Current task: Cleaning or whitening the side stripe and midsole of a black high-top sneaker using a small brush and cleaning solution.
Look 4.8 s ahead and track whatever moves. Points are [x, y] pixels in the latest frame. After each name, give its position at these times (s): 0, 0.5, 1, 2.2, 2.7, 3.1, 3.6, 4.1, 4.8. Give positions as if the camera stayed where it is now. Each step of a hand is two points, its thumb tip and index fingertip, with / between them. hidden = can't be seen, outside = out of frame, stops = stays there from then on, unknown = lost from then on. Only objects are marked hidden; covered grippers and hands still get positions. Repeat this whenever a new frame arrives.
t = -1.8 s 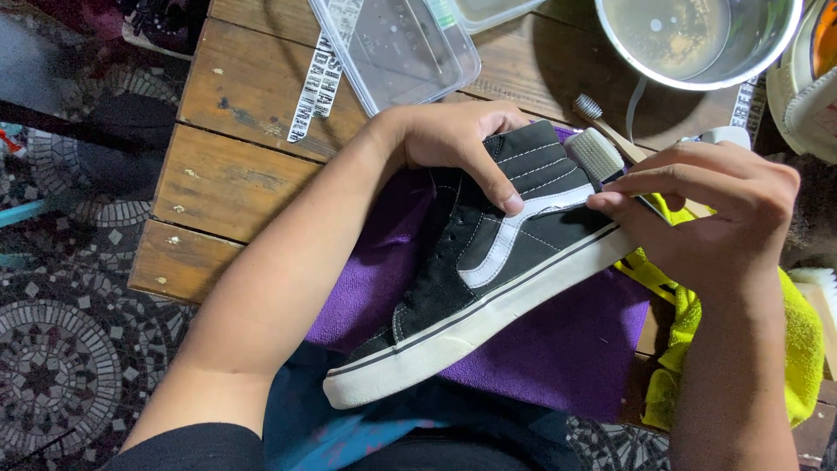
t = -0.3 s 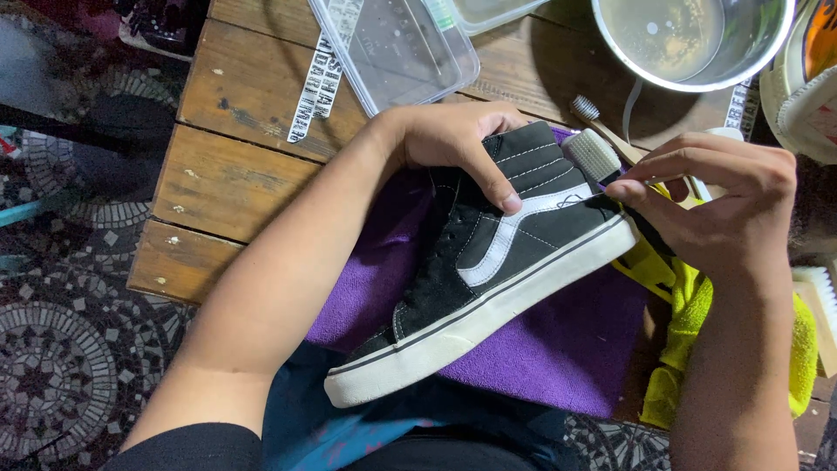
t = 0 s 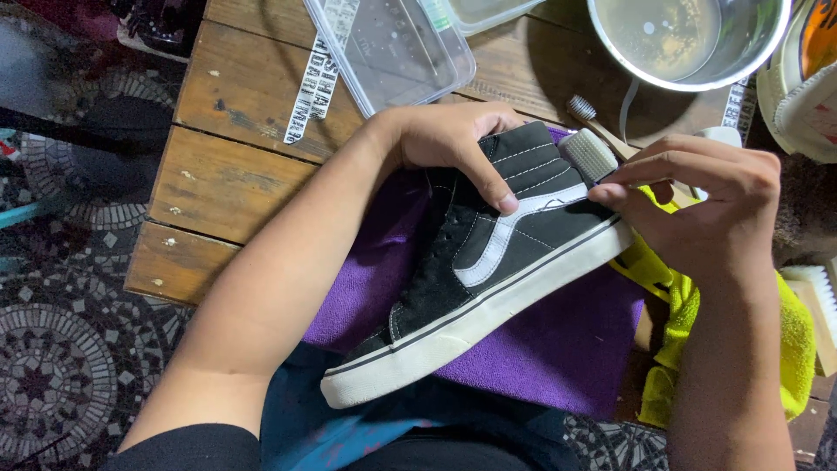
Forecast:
wooden toothbrush: [624, 148] [624, 148] [624, 148] [624, 148] [624, 148] [624, 148] [624, 148] [640, 159] [661, 185]
right hand: [581, 181]/[609, 192] [558, 182]/[588, 200] [562, 187]/[589, 202] [561, 188]/[590, 202] [562, 188]/[591, 203] [581, 175]/[618, 199] [681, 147]/[680, 146] [647, 173]/[635, 167] [678, 190]/[632, 172]

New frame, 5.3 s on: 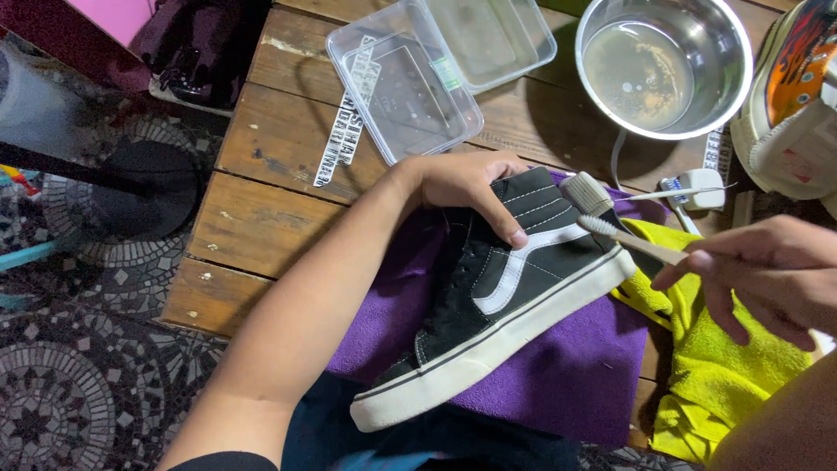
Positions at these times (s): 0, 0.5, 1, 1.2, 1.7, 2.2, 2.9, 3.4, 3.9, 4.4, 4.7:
wooden toothbrush: [660, 254] [485, 95] [474, 111] [492, 105] [550, 133] [646, 160] [602, 241] [615, 237] [622, 232] stops
left hand: [521, 242]/[530, 220] [520, 240]/[555, 206] [522, 240]/[553, 197] [523, 241]/[568, 193] [523, 243]/[532, 219] [521, 241]/[537, 219] [521, 242]/[531, 222] stops
right hand: [691, 255]/[653, 292] [501, 106]/[487, 98] [489, 120]/[475, 109] [506, 116]/[499, 104] [569, 147]/[553, 125] [646, 158]/[658, 175] [599, 243]/[634, 241] [609, 235]/[663, 245] [615, 235]/[648, 232] [616, 234]/[643, 230] [622, 231]/[651, 227]

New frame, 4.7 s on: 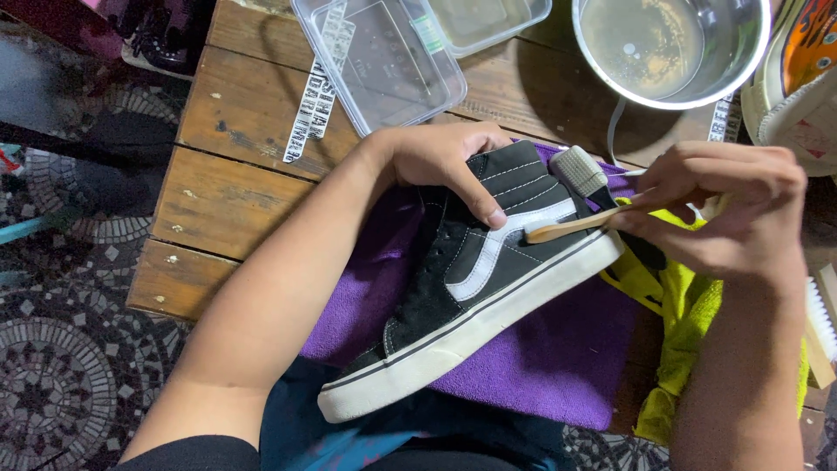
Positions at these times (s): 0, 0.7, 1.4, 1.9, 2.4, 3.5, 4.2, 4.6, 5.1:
wooden toothbrush: [608, 217] [647, 204] [621, 210] [617, 209] [587, 223] [579, 232] [544, 263] [542, 261] [517, 261]
right hand: [613, 211]/[644, 206] [642, 198]/[679, 200] [613, 212]/[644, 207] [613, 212]/[639, 209] [588, 218]/[615, 218] [582, 230]/[608, 221] [542, 257]/[568, 250] [545, 252]/[571, 244] [518, 252]/[551, 250]

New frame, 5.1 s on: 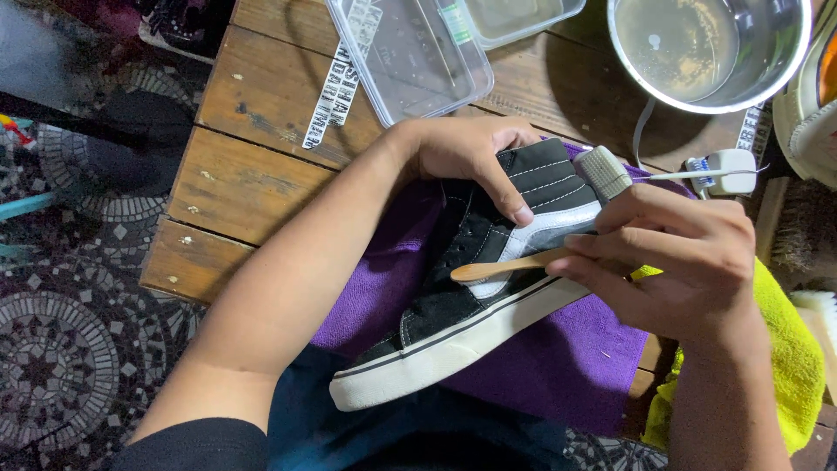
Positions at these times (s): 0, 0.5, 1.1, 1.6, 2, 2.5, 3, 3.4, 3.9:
wooden toothbrush: [540, 260] [555, 269] [551, 266] [563, 263] [557, 259] [556, 257] [581, 228] [569, 256] [576, 247]
left hand: [527, 222]/[541, 199] [529, 223]/[539, 200] [529, 225]/[537, 205] [529, 223]/[538, 204] [529, 222]/[536, 200] [529, 221]/[541, 201] [546, 190]/[560, 199] [545, 191]/[556, 202] [546, 196]/[553, 202]
right hand: [543, 252]/[576, 251] [561, 262]/[596, 258] [555, 257]/[585, 253] [565, 262]/[600, 258] [556, 257]/[590, 253] [557, 252]/[595, 251] [583, 228]/[623, 227] [571, 257]/[601, 248] [584, 243]/[606, 252]

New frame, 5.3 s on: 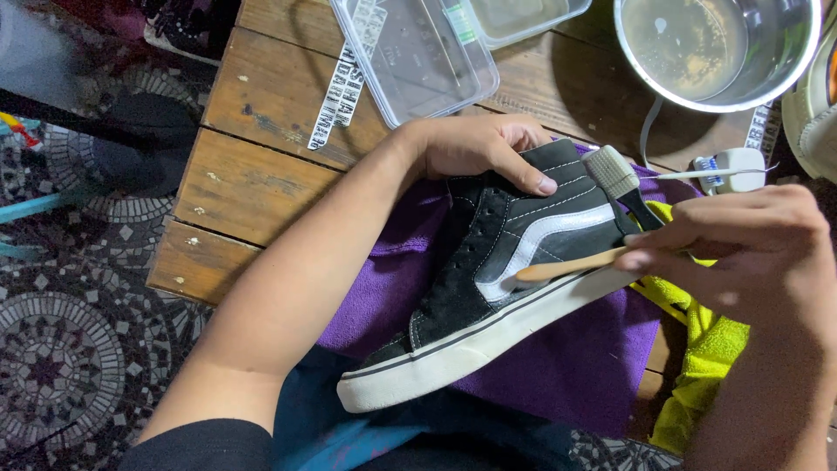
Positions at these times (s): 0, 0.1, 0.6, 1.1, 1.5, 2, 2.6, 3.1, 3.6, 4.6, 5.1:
wooden toothbrush: [602, 260] [584, 269] [593, 268] [581, 277] [589, 259] [575, 277] [567, 270] [576, 265] [560, 272] [572, 274] [566, 258]
right hand: [612, 263]/[630, 249] [600, 275]/[618, 269] [605, 266]/[628, 266] [589, 281]/[614, 270] [597, 258]/[623, 253] [576, 279]/[617, 275] [567, 265]/[605, 262] [582, 265]/[617, 259] [562, 265]/[600, 265] [577, 276]/[618, 273] [574, 260]/[606, 259]

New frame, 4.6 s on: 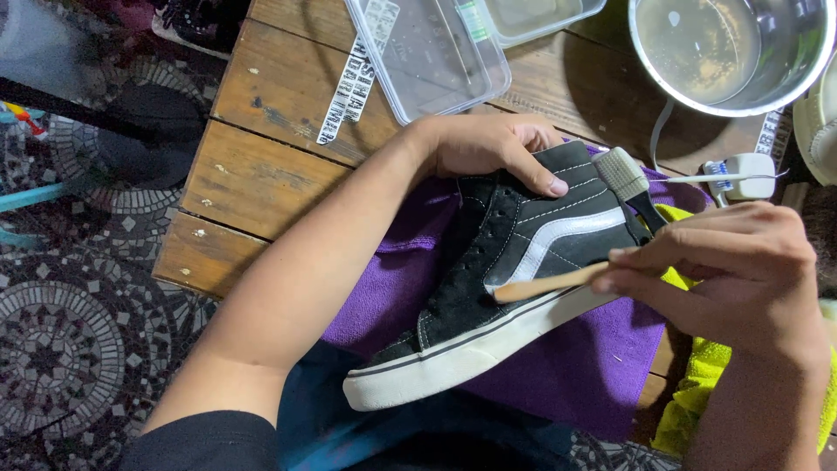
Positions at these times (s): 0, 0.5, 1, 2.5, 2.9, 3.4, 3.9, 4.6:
wooden toothbrush: [581, 276] [575, 261] [589, 252] [631, 218] [610, 253] [649, 228] [635, 230] [683, 220]
right hand: [586, 278]/[627, 277] [583, 263]/[616, 262] [597, 251]/[626, 252] [635, 217]/[667, 214] [608, 254]/[637, 249] [651, 224]/[689, 220] [631, 225]/[678, 225] [675, 217]/[712, 213]

